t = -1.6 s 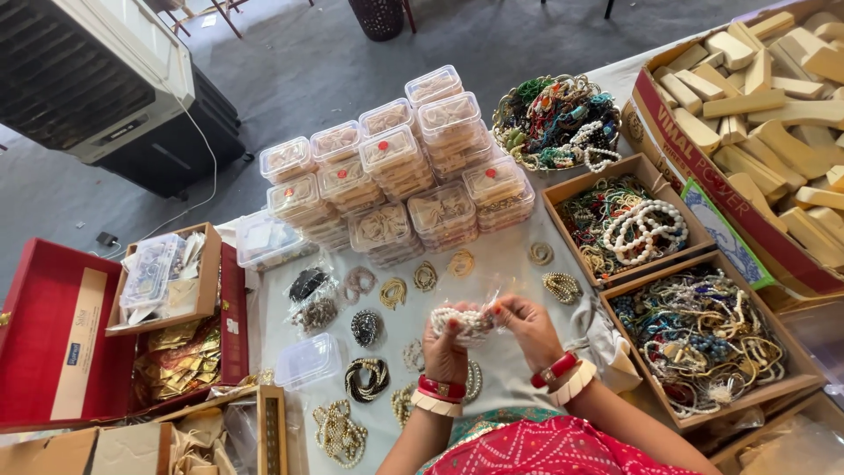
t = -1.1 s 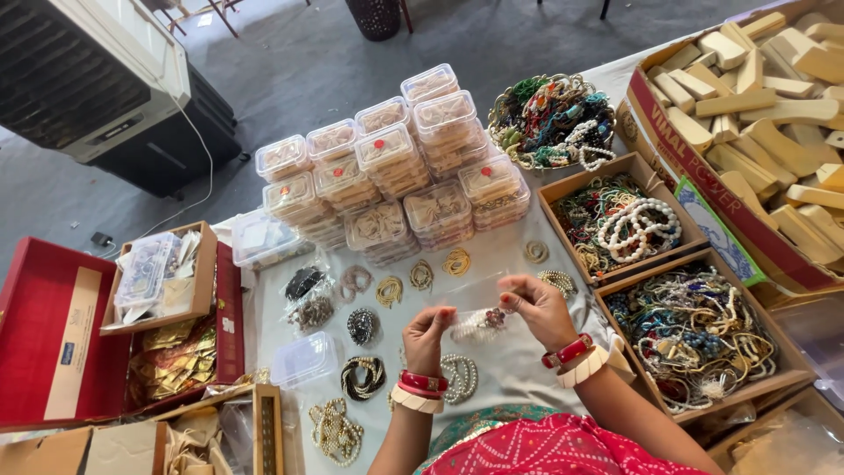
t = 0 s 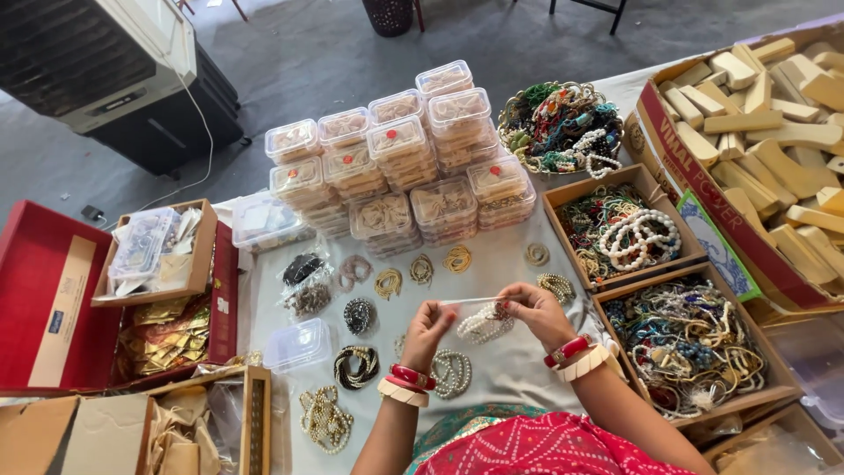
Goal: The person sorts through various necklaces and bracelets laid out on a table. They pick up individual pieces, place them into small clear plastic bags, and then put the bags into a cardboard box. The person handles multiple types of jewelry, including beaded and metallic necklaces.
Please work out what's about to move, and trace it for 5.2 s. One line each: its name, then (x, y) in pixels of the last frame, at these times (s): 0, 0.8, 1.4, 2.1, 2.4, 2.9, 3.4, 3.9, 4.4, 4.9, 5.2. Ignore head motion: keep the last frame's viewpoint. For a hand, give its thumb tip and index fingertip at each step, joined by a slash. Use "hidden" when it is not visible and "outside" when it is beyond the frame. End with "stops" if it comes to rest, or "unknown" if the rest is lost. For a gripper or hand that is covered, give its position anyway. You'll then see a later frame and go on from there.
clear bag of white and dark red beads: (481, 322) (468, 314) (476, 310) (498, 246) (502, 236) stops
coiled white pearl necklace: (450, 373) (450, 373) (450, 373) (450, 373) (450, 373) (450, 373) (456, 334) (506, 307) stops
small clear plastic bag: hidden hidden hidden hidden hidden hidden hidden hidden hidden (787, 450) (812, 405)
left hand: (449, 313)/(450, 309) (441, 312)/(448, 313) (459, 324)/(450, 324) (436, 327)/(435, 322) (435, 326)/(434, 322) (417, 324)/(416, 320) (419, 338)/(416, 333) (428, 335)/(427, 327) (465, 321)/(464, 313) (465, 322)/(465, 316) (452, 326)/(452, 319)
right hand: (505, 303)/(499, 299) (495, 319)/(488, 291) (494, 314)/(489, 304) (518, 239)/(526, 221) (536, 251)/(541, 230) (501, 332)/(496, 323) (479, 342)/(466, 338) (535, 332)/(524, 307) (823, 451)/(821, 443) (774, 449)/(770, 448) outside

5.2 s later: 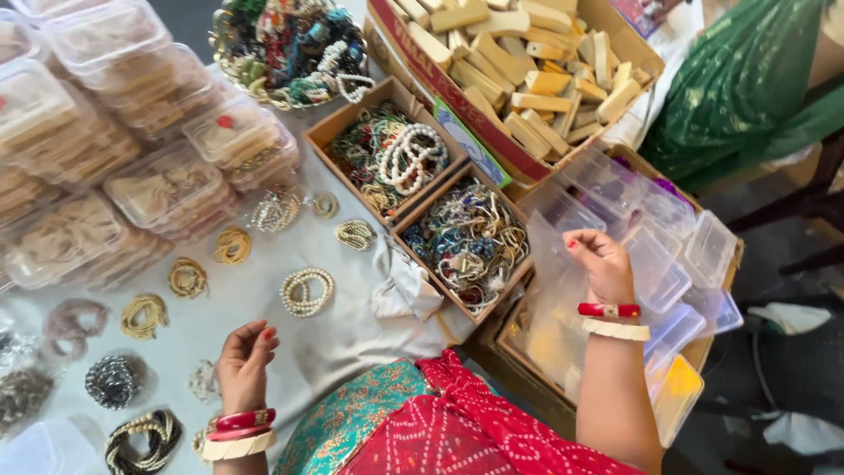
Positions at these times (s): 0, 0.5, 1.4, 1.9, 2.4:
small clear plastic bag: (559, 264) (361, 338) (312, 297) (303, 331) (287, 334)
left hand: (264, 334)/(261, 325) (337, 343)/(337, 306) (314, 321)/(289, 308) (275, 341)/(273, 330) (278, 341)/(260, 319)
right hand: (573, 242)/(571, 239) (363, 295)/(362, 292) (338, 299)/(343, 301) (324, 305)/(323, 311) (329, 323)/(309, 305)

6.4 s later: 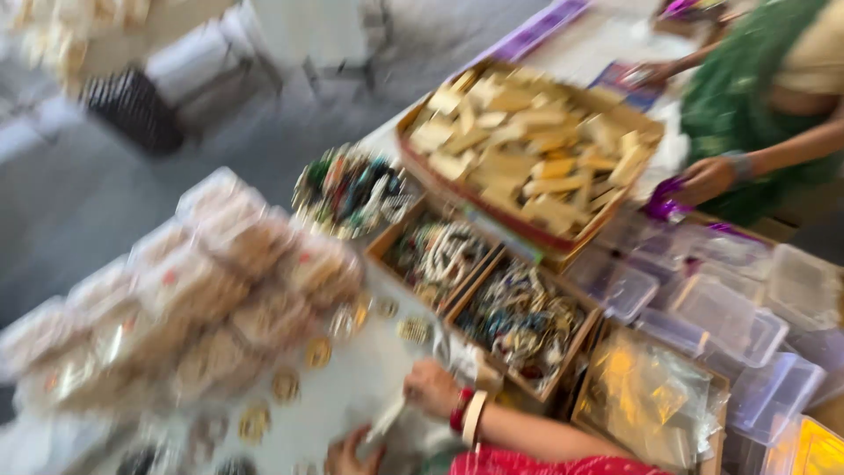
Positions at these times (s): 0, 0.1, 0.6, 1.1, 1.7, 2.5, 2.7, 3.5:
coiled white pearl necklace: (384, 422) (386, 398) (383, 387) (377, 371) (367, 311) stops
small clear plastic bag: (384, 422) (387, 399) (383, 383) (378, 368) (368, 309) stops
left hand: (379, 450)/(364, 426) (373, 422)/(363, 412) (366, 400)/(360, 395) (367, 389)/(361, 389) (354, 394)/(350, 386) (365, 384)/(364, 377) (367, 380)/(366, 373) (394, 388)/(399, 380)
right hand: (406, 397)/(411, 392) (410, 383)/(413, 380) (399, 359)/(403, 351) (404, 363)/(397, 350) (396, 298)/(390, 283) (613, 323)/(618, 315) (611, 365)/(631, 317) (421, 361)/(407, 363)

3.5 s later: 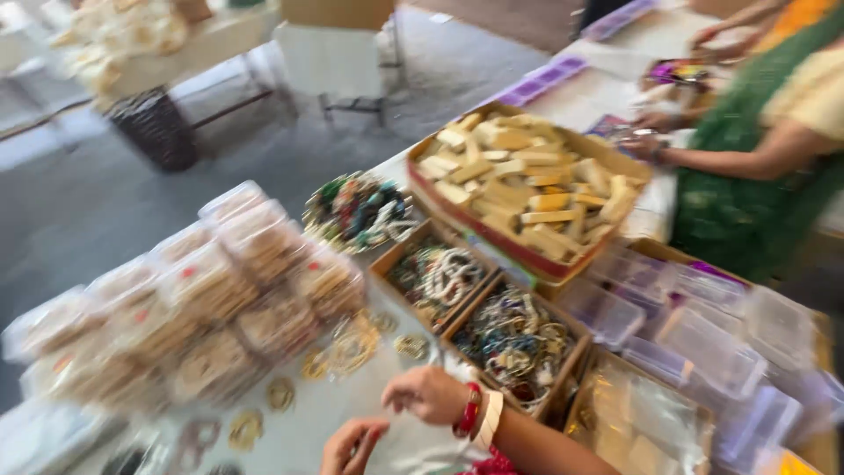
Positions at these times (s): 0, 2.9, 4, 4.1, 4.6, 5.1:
gold and pearl bead coil: (410, 347) (410, 347) (399, 346) (399, 342) (360, 399) (293, 447)
small clear plastic bag: hidden (397, 414) outside outside (303, 448) (303, 448)
left hand: (376, 432)/(382, 422) (365, 393)/(351, 387) outside outside (259, 454)/(278, 437) (253, 467)/(279, 438)
right hand: (405, 398)/(391, 400) (390, 435)/(372, 418) (400, 354)/(390, 325) (405, 354)/(394, 327) (360, 408)/(347, 396) (309, 439)/(291, 431)

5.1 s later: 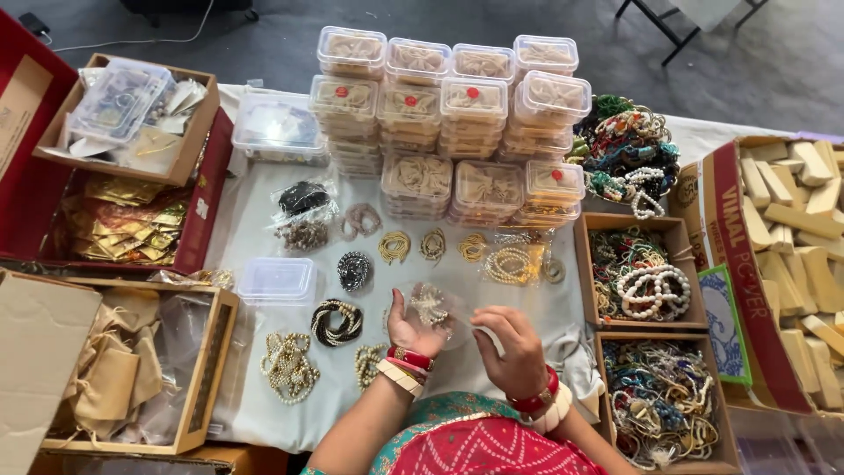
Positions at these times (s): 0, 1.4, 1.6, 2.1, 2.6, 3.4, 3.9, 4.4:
gold and pearl bead coil: (429, 305) (478, 295) (482, 291) (478, 299) (475, 315) (501, 299) (509, 294) (517, 296)
small clear plastic bag: (433, 311) (480, 282) (482, 269) (485, 273) (483, 288) (499, 291) (516, 287) (520, 290)
left hand: (393, 289)/(420, 286) (450, 277)/(464, 270) (446, 272)/(461, 270) (461, 271)/(461, 260) (453, 280)/(453, 264) (481, 302)/(474, 284) (486, 297)/(482, 288) (483, 293)/(480, 290)
right hand: (476, 333)/(475, 318) (502, 292)/(499, 286) (513, 280)/(505, 275) (522, 281)/(524, 267) (512, 305)/(516, 282) (534, 282)/(533, 282) (541, 297)/(551, 280) (540, 297)/(553, 287)

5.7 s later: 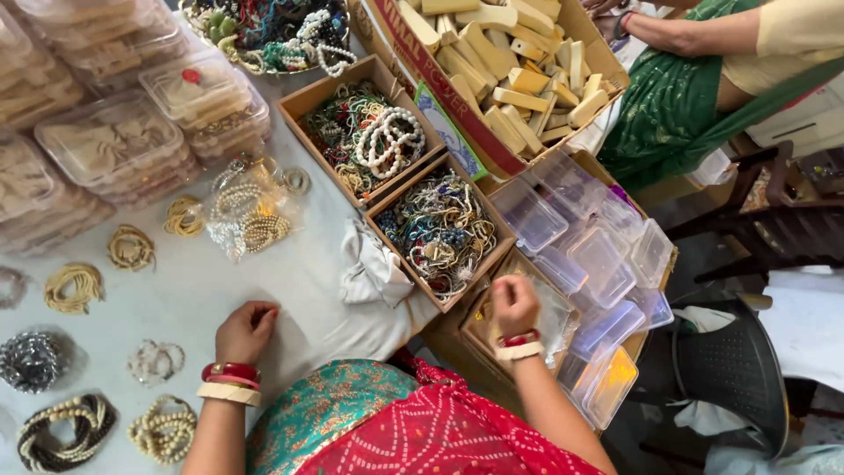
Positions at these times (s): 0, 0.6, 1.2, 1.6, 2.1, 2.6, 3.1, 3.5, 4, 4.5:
small clear plastic bag: hidden (516, 284) (299, 263) (182, 325) (215, 280) (218, 299) (211, 318) (226, 313) (231, 366) (188, 323)
left hand: (272, 312)/(271, 307) (265, 307)/(264, 303) (217, 304)/(260, 268) (109, 355)/(175, 318) (227, 309)/(229, 301) (139, 331)/(163, 322) (117, 341)/(140, 336) (189, 326)/(188, 301) (235, 354)/(224, 318) (167, 315)/(191, 310)
right hand: (498, 282)/(499, 285) (513, 282)/(513, 280) (334, 249)/(327, 247) (214, 285)/(210, 283) (231, 250)/(224, 247) (252, 253)/(243, 243) (248, 272)/(238, 270) (255, 246)/(245, 248) (204, 376)/(171, 332) (205, 278)/(183, 293)

